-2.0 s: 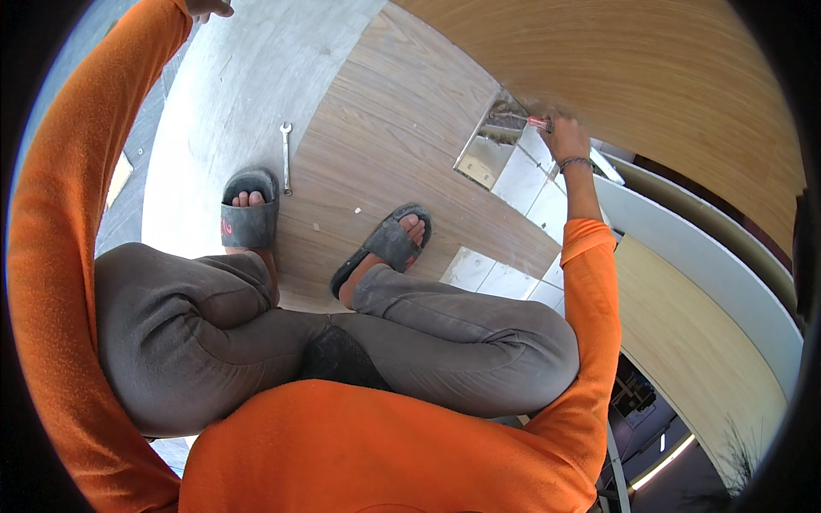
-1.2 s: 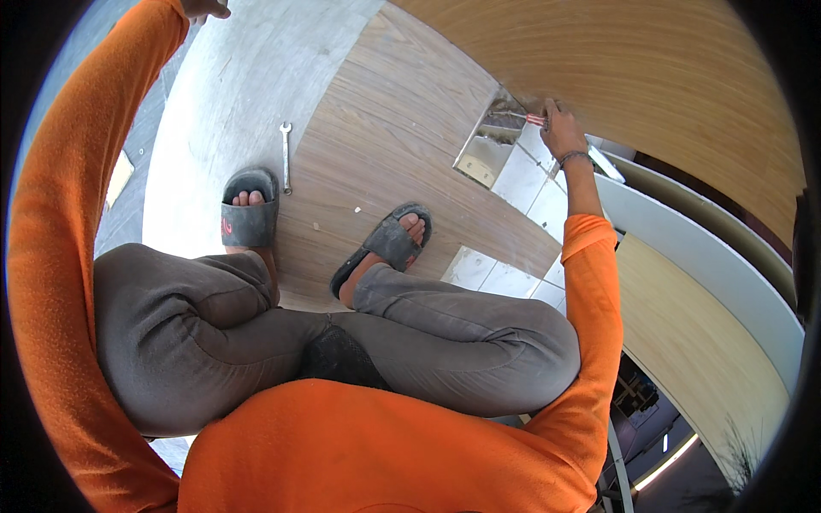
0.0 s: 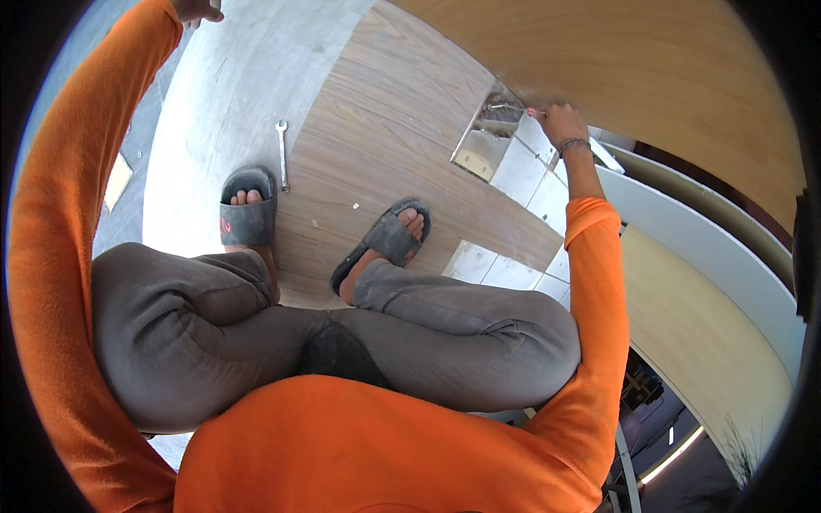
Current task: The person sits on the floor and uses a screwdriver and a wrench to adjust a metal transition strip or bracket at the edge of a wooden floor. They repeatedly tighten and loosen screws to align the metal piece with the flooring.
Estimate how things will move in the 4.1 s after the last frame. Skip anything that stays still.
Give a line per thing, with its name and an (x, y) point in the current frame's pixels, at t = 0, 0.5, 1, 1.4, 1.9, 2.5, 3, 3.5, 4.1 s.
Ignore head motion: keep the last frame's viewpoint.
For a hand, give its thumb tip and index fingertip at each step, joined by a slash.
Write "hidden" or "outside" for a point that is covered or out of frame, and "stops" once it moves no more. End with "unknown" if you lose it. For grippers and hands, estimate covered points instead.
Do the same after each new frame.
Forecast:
right hand: (538, 116)/(549, 113) (535, 118)/(543, 107) (534, 114)/(542, 108) (530, 113)/(539, 106) (531, 117)/(529, 108) (533, 119)/(532, 114) stops

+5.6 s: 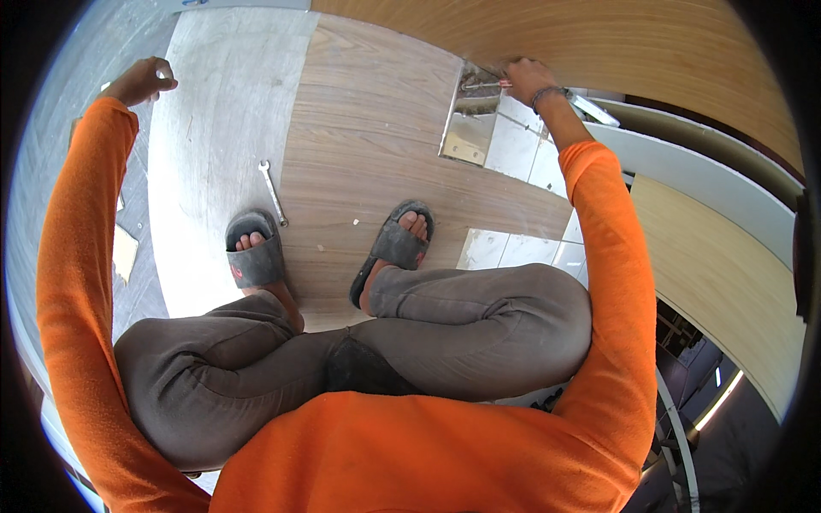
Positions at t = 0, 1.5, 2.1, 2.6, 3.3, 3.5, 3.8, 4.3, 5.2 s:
red-handled screwdriver: (502, 83) (480, 150) (478, 147) (480, 150) stops
left hand: (170, 82)/(167, 80) (185, 72)/(180, 70) (184, 72)/(179, 71) (181, 75)/(177, 73) (189, 70)/(185, 70) (191, 69)/(187, 67) (189, 70)/(185, 70) (188, 70)/(184, 68) (181, 73)/(177, 72)
right hand: (507, 83)/(514, 78) (487, 152)/(489, 150) (487, 149)/(491, 148) (486, 153)/(488, 149) (484, 162)/(493, 162) (482, 165)/(489, 152) (487, 160)/(492, 153) (482, 158)/(486, 147) (483, 152)/(487, 150)

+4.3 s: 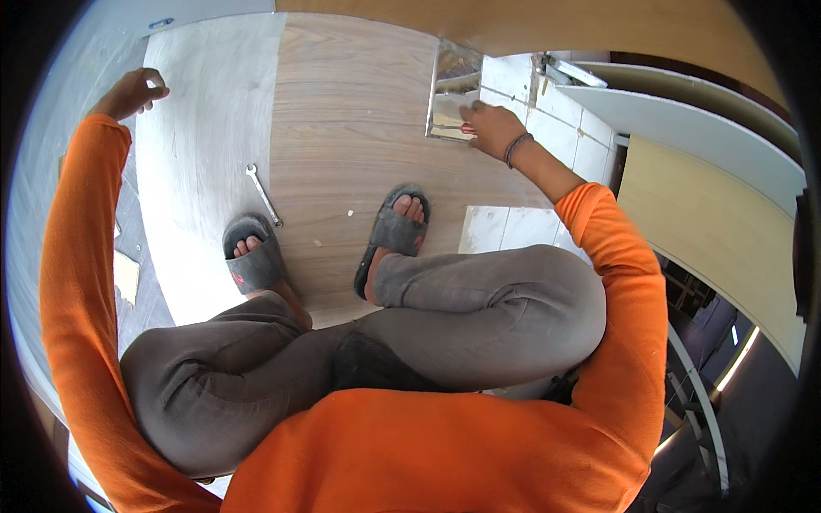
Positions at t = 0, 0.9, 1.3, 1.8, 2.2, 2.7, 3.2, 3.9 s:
red-handled screwdriver: (463, 128) (460, 128) (453, 129) (457, 128) (462, 133) (461, 134) (461, 129) (487, 138)
left hand: (163, 89)/(160, 88) (157, 93)/(153, 93) (156, 95)/(153, 94) (177, 86)/(173, 85) (185, 74)/(183, 73) (193, 70)/(188, 68) (193, 69)/(189, 67) (181, 72)/(176, 69)
right hand: (470, 133)/(472, 121) (470, 127)/(474, 125) (468, 136)/(469, 136) (467, 132)/(469, 129) (461, 136)/(474, 146) (480, 144)/(470, 131) (463, 131)/(464, 130) (494, 144)/(494, 139)

